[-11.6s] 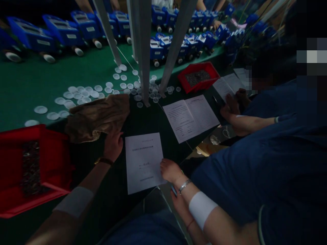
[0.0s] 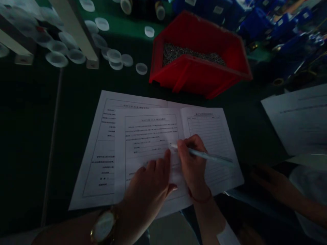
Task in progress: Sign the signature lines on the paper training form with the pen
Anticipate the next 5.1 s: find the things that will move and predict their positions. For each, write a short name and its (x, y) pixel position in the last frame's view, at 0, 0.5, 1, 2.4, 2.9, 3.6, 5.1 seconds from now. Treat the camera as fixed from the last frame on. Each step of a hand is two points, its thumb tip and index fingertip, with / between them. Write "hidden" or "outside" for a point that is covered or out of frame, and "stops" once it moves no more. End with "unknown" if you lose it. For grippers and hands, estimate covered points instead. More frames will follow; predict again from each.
light blue pen: (203, 155) (196, 153) (197, 152) (194, 154) (196, 156) (198, 157) (205, 157)
left hand: (170, 189)/(167, 155) (165, 180)/(164, 159) (161, 173)/(163, 161) (167, 174)/(165, 164) (164, 174)/(165, 168) (163, 174)/(163, 168) (165, 173)/(165, 157)
right hand: (179, 140)/(183, 149) (167, 137)/(174, 146) (169, 138)/(177, 150) (170, 139)/(176, 152) (169, 140)/(177, 153) (170, 139)/(179, 153) (176, 139)/(182, 153)

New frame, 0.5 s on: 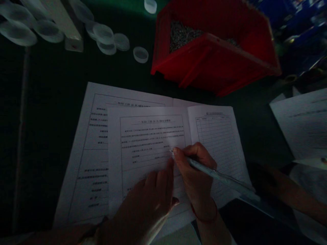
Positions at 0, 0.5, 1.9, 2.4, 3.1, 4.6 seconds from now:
light blue pen: (214, 174) (215, 173) (211, 176) (214, 178) (216, 180) (226, 182)
left hand: (166, 194)/(168, 171) (164, 188)/(167, 173) (171, 189)/(169, 176) (167, 189)/(168, 179) (166, 189)/(166, 180) (169, 188)/(169, 169)
right hand: (176, 147)/(184, 160) (178, 148)/(187, 164) (179, 150)/(186, 168) (178, 151)/(187, 168) (179, 150)/(190, 168) (187, 151)/(193, 169)

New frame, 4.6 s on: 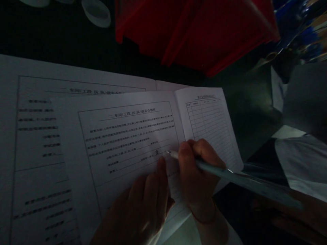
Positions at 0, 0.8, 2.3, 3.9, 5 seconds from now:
light blue pen: (229, 176) (227, 171) (229, 171) (227, 171) (259, 189)
left hand: (164, 190)/(162, 168) (163, 189)/(161, 167) (162, 188)/(166, 162) (163, 190)/(167, 164) unknown
right hand: (179, 145)/(189, 165) (175, 143)/(187, 163) (177, 144)/(190, 162) (182, 144)/(187, 166) (217, 155)/(210, 154)

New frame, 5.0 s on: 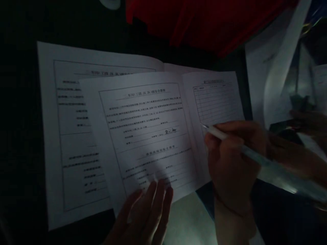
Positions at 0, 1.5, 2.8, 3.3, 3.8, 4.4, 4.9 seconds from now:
light blue pen: (258, 159) (198, 211) (198, 230) (203, 228) (207, 226) (230, 161) (243, 181)
right hand: (221, 132)/(215, 131) (192, 193)/(187, 189) (192, 203)/(188, 190) unknown

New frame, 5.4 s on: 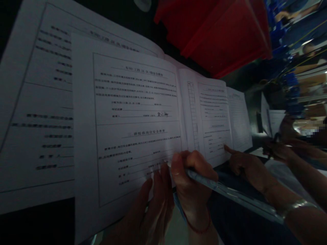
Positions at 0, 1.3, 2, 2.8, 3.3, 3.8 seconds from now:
light blue pen: (222, 191) (225, 192) (225, 192) (232, 180) (228, 190) (231, 196)
left hand: (188, 158)/(188, 168) (167, 190)/(165, 178) (164, 203)/(168, 185) (162, 212)/(171, 179) (161, 211)/(170, 180) (160, 204)/(167, 186)
right hand: (230, 162)/(240, 174) (178, 156)/(186, 177) (178, 154)/(185, 175) (194, 151)/(198, 174) (182, 154)/(189, 175) (181, 155)/(189, 175)

